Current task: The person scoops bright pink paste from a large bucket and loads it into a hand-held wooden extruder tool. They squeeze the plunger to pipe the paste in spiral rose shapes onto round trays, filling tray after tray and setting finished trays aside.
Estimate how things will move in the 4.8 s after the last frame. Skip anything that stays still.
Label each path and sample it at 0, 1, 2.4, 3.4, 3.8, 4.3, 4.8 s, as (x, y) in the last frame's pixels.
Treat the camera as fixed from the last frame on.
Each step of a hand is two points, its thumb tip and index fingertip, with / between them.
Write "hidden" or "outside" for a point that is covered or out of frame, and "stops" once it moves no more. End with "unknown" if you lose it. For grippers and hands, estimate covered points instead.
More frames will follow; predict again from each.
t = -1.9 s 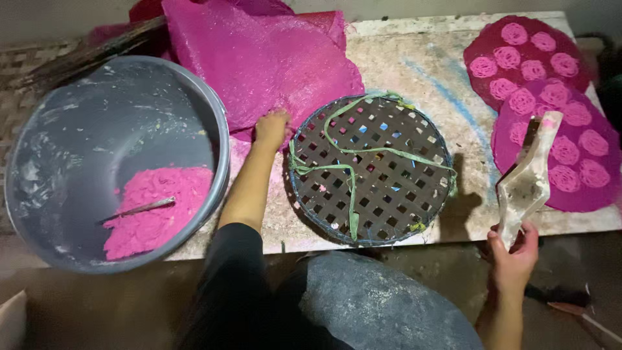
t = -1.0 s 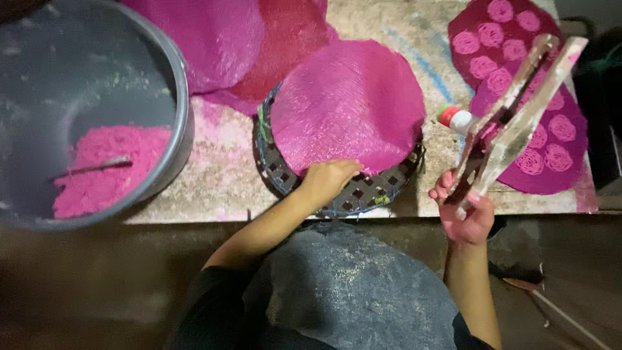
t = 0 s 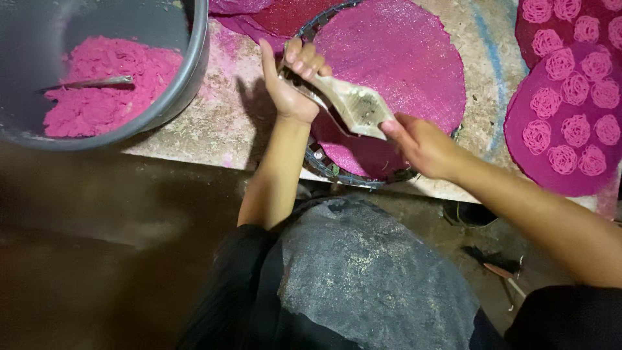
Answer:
wooden extruder press: (352, 105) (363, 88) (50, 98) outside outside outside outside
left hand: (261, 42)/(290, 66) (305, 47)/(334, 62) (34, 107)/(39, 88) (16, 7)/outside (24, 16)/outside outside outside
right hand: (388, 123)/(393, 140) (400, 105)/(408, 120) (170, 51)/(158, 20) outside (19, 19)/outside (156, 51)/(145, 41) (111, 88)/(65, 53)

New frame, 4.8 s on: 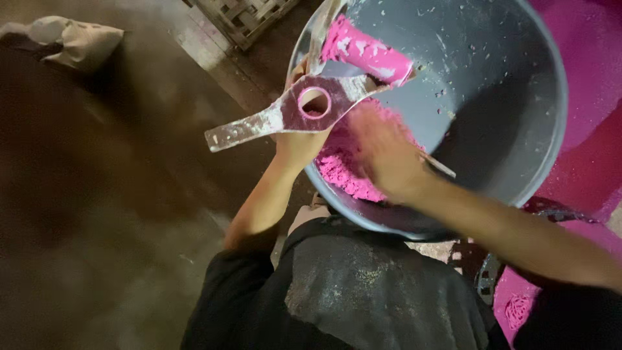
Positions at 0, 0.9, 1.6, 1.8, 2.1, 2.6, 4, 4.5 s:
wooden extruder press: (317, 92) (310, 82) (307, 68) (311, 66) (348, 99) (344, 86) (337, 30) (367, 97)
thin wooden spatula: (435, 163) (418, 137) (374, 163) (394, 185) (453, 163) (447, 157) (440, 122) (500, 115)
left hand: (339, 103)/(326, 91) (334, 93)/(318, 78) (334, 82)/(319, 58) (335, 81)/(320, 54) (358, 127)/(352, 70) (356, 111)/(352, 73) (338, 91)/(344, 76) (375, 135)/(357, 38)
right hand: (364, 169)/(354, 123) (416, 138)/(422, 120) (374, 175)/(364, 156) (401, 201)/(383, 174) (471, 168)/(449, 154) (463, 160)/(446, 136) (432, 136)/(430, 99) (489, 128)/(486, 101)

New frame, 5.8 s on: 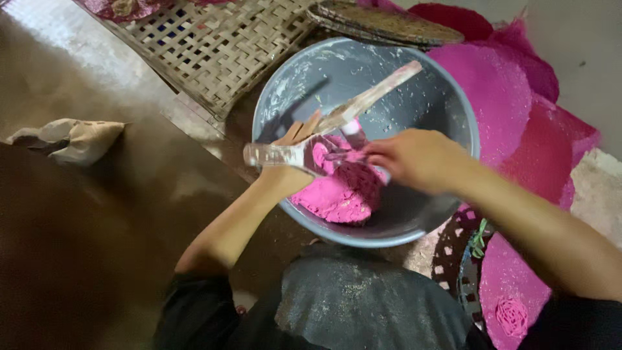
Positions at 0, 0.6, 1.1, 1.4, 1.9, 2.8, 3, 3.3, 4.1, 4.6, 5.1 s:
wooden extruder press: (324, 144) (303, 127) (274, 110) (267, 116) (269, 116) (318, 147) (315, 140) (323, 142) (276, 95) (371, 157) (333, 190)
thin wooden spatula: (358, 156) (312, 131) (339, 182) (341, 157) (326, 175) (350, 163) (369, 144) (353, 158) (325, 165) (354, 217) (354, 217)
left hand: (325, 161)/(320, 121) (316, 142)/(310, 123) (295, 119)/(270, 89) (290, 120)/(262, 97) (292, 120)/(269, 100) (323, 163)/(330, 133) (322, 158)/(326, 120) (319, 157)/(326, 129) (293, 110)/(266, 78) (346, 193)/(362, 175) (334, 196)/(342, 172)
right hand: (380, 168)/(364, 155) (362, 182)/(340, 146) (366, 192)/(350, 172) (351, 168)/(346, 164) (343, 189)/(335, 182) (377, 169)/(373, 162) (405, 158)/(396, 148) (382, 168)/(376, 157) (345, 178)/(338, 158) (416, 118)/(398, 79) (352, 198)/(345, 180)

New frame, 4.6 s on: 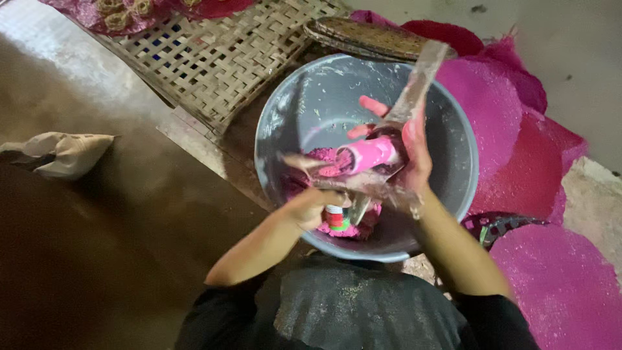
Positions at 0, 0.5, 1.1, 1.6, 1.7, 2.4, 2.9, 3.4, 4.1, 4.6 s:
wooden extruder press: (369, 165) (332, 199) (440, 236) outside outside (565, 311) (556, 304) (569, 303) outside outside
left hand: (345, 202)/(360, 184) (332, 205)/(339, 181) (373, 253)/(426, 182) outside outside (517, 213)/(546, 225) (524, 207)/(541, 226) (518, 200)/(546, 221) (484, 299)/(513, 281) (499, 285)/(516, 276)
right hand: (416, 127)/(395, 89) (354, 207)/(348, 189) (506, 302)/(431, 271) outside outside outside outside outside/(568, 349) outside/(592, 344) outside

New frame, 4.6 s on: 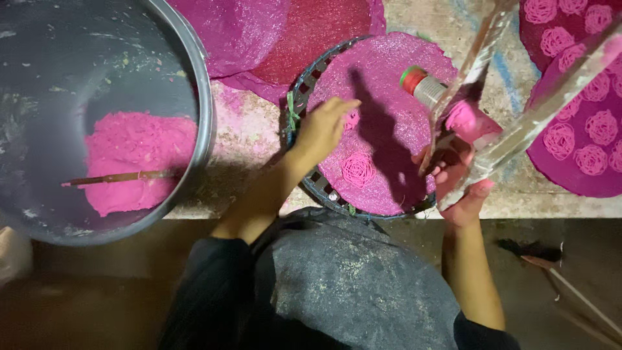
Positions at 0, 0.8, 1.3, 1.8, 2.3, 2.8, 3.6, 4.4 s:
wooden extruder press: (481, 122) (493, 99) (459, 114) (465, 120) (480, 102) (395, 123) (373, 109) (376, 95)
left hand: (344, 120)/(354, 99) (104, 118)/(119, 94) (400, 181)/(415, 160) (404, 179)/(416, 172) (385, 151)/(374, 94) (306, 68)/(330, 41) (278, 44)/(297, 47) (304, 30)/(342, 52)
right hand: (494, 189)/(448, 143) (447, 164)/(434, 159) (422, 194)/(420, 215) (430, 199)/(425, 217) (482, 157)/(406, 167) (457, 149)/(438, 164) (411, 128)/(421, 147) (415, 115)/(411, 132)

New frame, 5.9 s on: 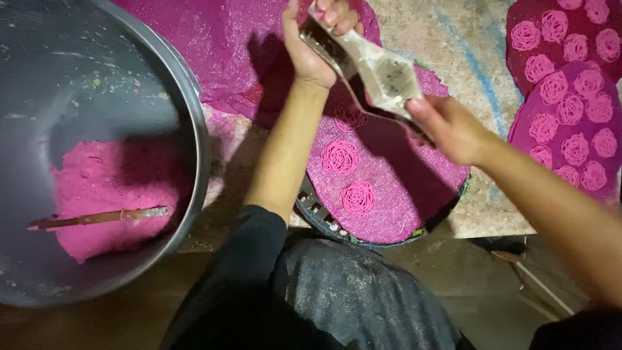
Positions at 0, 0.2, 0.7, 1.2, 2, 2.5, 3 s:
wooden extruder press: (381, 80) (379, 90) (385, 75) (401, 88) (408, 58) (417, 56) (446, 53)
left hand: (292, 1)/(317, 19) (294, 12)/(319, 28) (342, 40)/(363, 65) (322, 36)/(361, 24) outside outside (380, 41)/(377, 26)
right hand: (414, 102)/(415, 131) (415, 106)/(419, 142) (423, 96)/(414, 121) (447, 108)/(418, 136) (440, 84)/(436, 110) (448, 83)/(441, 104) (473, 84)/(456, 105)

